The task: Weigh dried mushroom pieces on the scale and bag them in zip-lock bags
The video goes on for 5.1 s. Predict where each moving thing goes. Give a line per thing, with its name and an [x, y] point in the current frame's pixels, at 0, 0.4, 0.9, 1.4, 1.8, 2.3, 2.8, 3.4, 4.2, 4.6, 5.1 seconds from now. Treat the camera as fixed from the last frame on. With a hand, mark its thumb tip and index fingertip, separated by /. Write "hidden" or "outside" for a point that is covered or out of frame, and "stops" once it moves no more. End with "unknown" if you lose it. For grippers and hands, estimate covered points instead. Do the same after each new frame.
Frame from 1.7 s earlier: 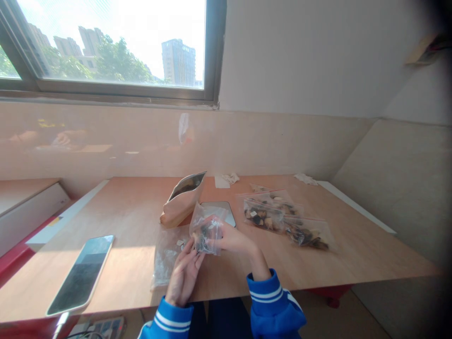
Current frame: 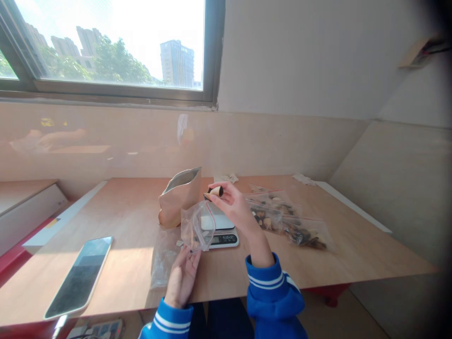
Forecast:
clear zip-lock bag: [197, 226] [198, 229] [198, 232] [198, 232] [199, 229] [199, 236] [202, 233] [201, 233] [200, 232] [200, 233] [194, 231]
handful of dried mushroom pieces: [215, 192] [188, 178] [184, 186] hidden hidden hidden hidden hidden hidden hidden hidden
handful of dried mushroom pieces: hidden hidden hidden hidden hidden hidden hidden [199, 236] [197, 232] [198, 231] [209, 222]
left hand: [191, 249]/[191, 236] [192, 249]/[192, 242] [193, 249]/[193, 238] [193, 249]/[192, 237] [190, 248]/[189, 238] [196, 249]/[194, 244] [192, 246]/[192, 242] [191, 249]/[189, 242] [190, 249]/[187, 242] [191, 249]/[187, 244] [186, 248]/[182, 243]
right hand: [210, 197]/[211, 190] [185, 180]/[177, 175] [185, 192]/[175, 185] [185, 190]/[180, 190] [220, 210]/[212, 216] [195, 259]/[190, 245] unknown

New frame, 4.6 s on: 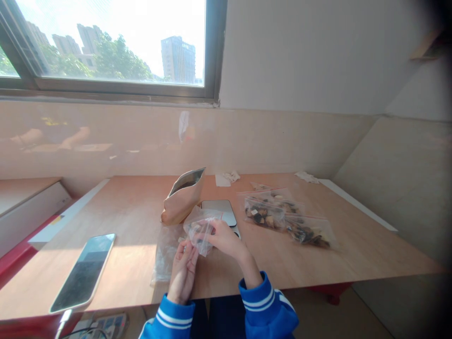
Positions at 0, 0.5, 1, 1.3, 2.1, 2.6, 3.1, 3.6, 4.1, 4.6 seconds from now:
clear zip-lock bag: [201, 231] [195, 228] [198, 228] [196, 229] [197, 231] [202, 229] [219, 235] [219, 249] [202, 253] [212, 233]
handful of dried mushroom pieces: [199, 229] [210, 220] [192, 170] [188, 177] hidden hidden hidden hidden hidden hidden
left hand: [192, 246]/[188, 242] [187, 245]/[184, 240] [189, 246]/[186, 240] [190, 246]/[188, 239] [190, 243]/[189, 232] [190, 243]/[190, 234] [201, 249]/[199, 249] [201, 241]/[201, 235] [183, 238]/[185, 235] [199, 243]/[199, 240]
right hand: [195, 235]/[194, 231] [206, 222]/[205, 219] [194, 173]/[191, 170] [190, 180]/[184, 176] [189, 189]/[186, 182] [216, 190]/[213, 187] [236, 214]/[235, 217] [235, 222]/[232, 226] [220, 235]/[215, 233] [227, 233]/[221, 240]

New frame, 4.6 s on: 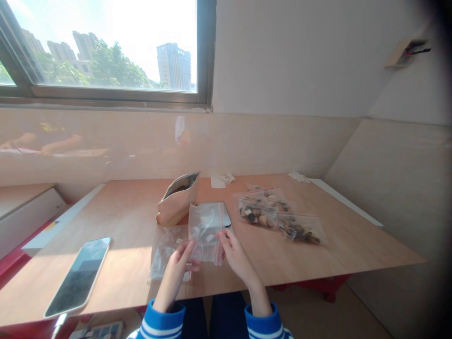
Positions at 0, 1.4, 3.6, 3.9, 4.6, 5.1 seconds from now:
clear zip-lock bag: [206, 234] [172, 249] [175, 250] stops
clear zip-lock bag: [256, 214] [256, 214] [243, 227] [233, 228] [201, 245] [201, 240]
left hand: [194, 244]/[194, 241] [153, 267]/[156, 244] [168, 264]/[158, 245] [179, 251]/[176, 240] [200, 243]/[198, 256] [203, 245]/[203, 259]
right hand: [221, 233]/[215, 240] [250, 230]/[252, 216] [253, 229]/[252, 226] [244, 232]/[241, 229] [220, 240]/[213, 241] [204, 248]/[208, 256]

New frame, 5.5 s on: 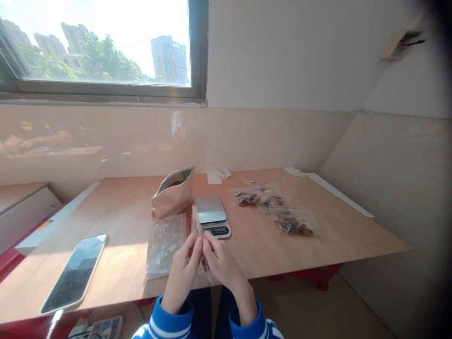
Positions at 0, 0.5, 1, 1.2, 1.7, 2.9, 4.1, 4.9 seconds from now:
clear zip-lock bag: [198, 235] [206, 234] [207, 237] [200, 237] [194, 232] [190, 235] stops
handful of dried mushroom pieces: hidden hidden hidden hidden hidden [197, 218] [174, 183] hidden
left hand: [202, 242]/[201, 254] [183, 236]/[178, 254] [197, 232]/[204, 234] [194, 237]/[206, 228] [184, 233]/[190, 222] [182, 236]/[187, 225] [179, 238]/[183, 225] [180, 238]/[180, 225]
right hand: [203, 241]/[205, 254] [234, 230]/[239, 242] [238, 232]/[227, 231] [229, 233]/[218, 233] [223, 225]/[226, 234] [192, 220]/[185, 213] [178, 186]/[167, 181] [217, 207]/[211, 203]

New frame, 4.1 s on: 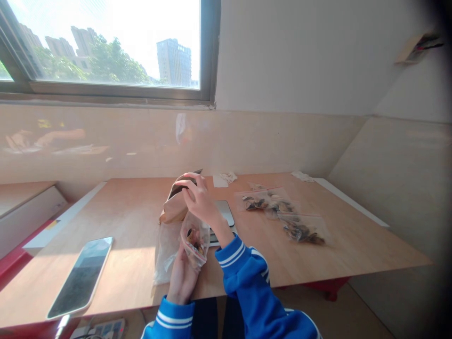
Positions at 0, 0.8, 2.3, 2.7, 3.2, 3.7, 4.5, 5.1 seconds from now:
clear zip-lock bag: [194, 240] [195, 239] [200, 247] [199, 245] [198, 246] [201, 249] [198, 248] [196, 243]
handful of dried mushroom pieces: hidden hidden [197, 243] [201, 239] [204, 246] [204, 254] [204, 244] [203, 185]
right hand: [188, 190]/[177, 184] [225, 211]/[218, 206] [201, 239]/[188, 244] [198, 238]/[192, 241] [198, 251]/[197, 249] [202, 262]/[200, 259] [201, 254]/[196, 242] [200, 191]/[195, 180]

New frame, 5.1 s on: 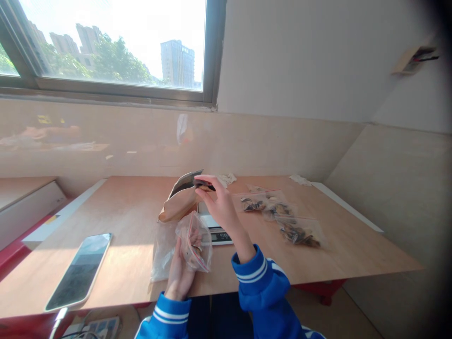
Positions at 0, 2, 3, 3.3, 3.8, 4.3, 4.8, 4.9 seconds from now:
clear zip-lock bag: [194, 242] [197, 240] [191, 233] [188, 231] [188, 233] stops
handful of dried mushroom pieces: hidden hidden [209, 229] [206, 208] [190, 180] [190, 185] hidden hidden
left hand: [183, 238]/[194, 230] [185, 242]/[190, 228] [188, 243]/[184, 227] [181, 242]/[180, 227] [184, 245]/[184, 230] unknown

